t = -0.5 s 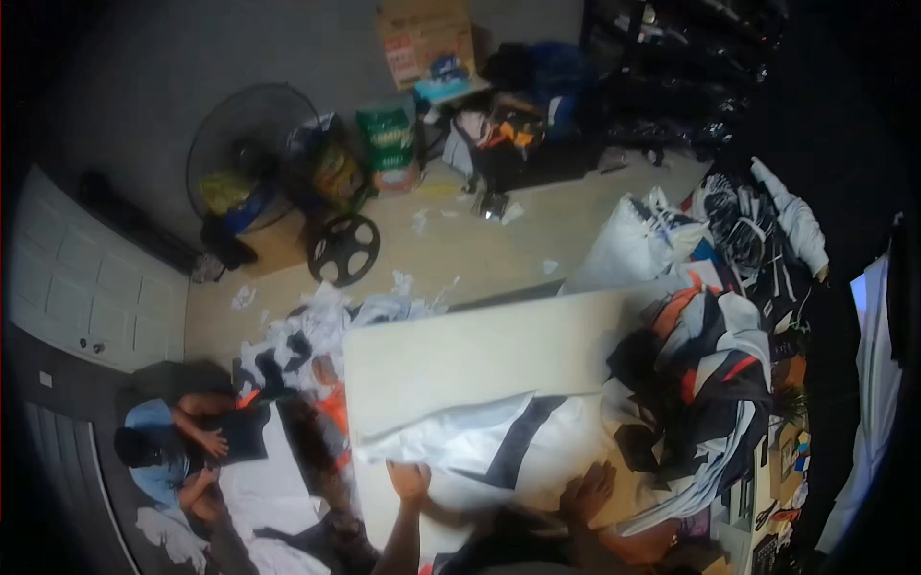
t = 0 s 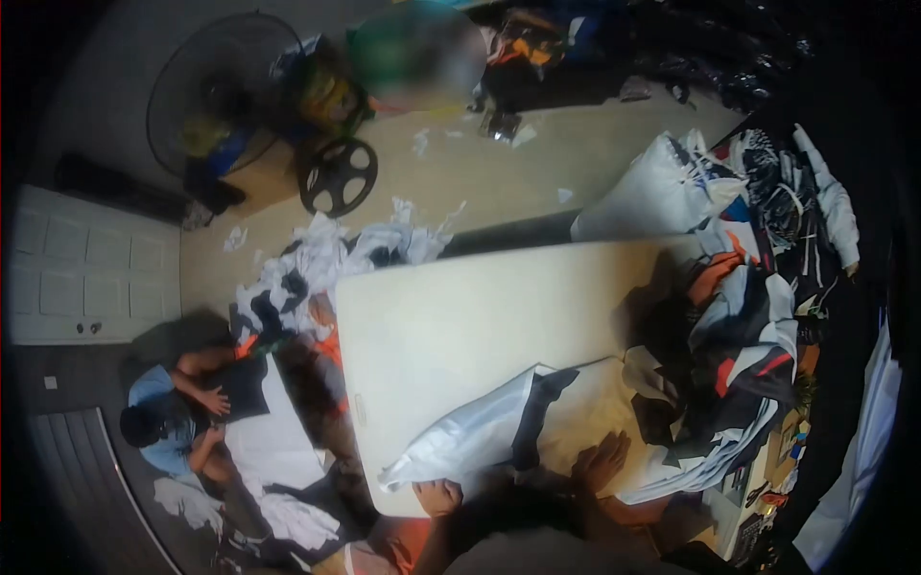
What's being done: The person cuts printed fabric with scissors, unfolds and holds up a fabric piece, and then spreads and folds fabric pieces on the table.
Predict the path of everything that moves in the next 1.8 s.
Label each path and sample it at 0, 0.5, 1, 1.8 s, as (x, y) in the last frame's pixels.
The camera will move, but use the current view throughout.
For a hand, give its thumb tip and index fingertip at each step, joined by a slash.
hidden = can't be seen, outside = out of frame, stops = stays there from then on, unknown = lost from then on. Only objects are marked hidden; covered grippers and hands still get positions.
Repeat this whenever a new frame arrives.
left hand: (447, 482)/(447, 485) (451, 486)/(443, 474) (452, 488)/(444, 477) (467, 471)/(455, 457)
right hand: (591, 449)/(612, 433) (595, 448)/(614, 433) (601, 455)/(619, 442) (760, 426)/(771, 421)

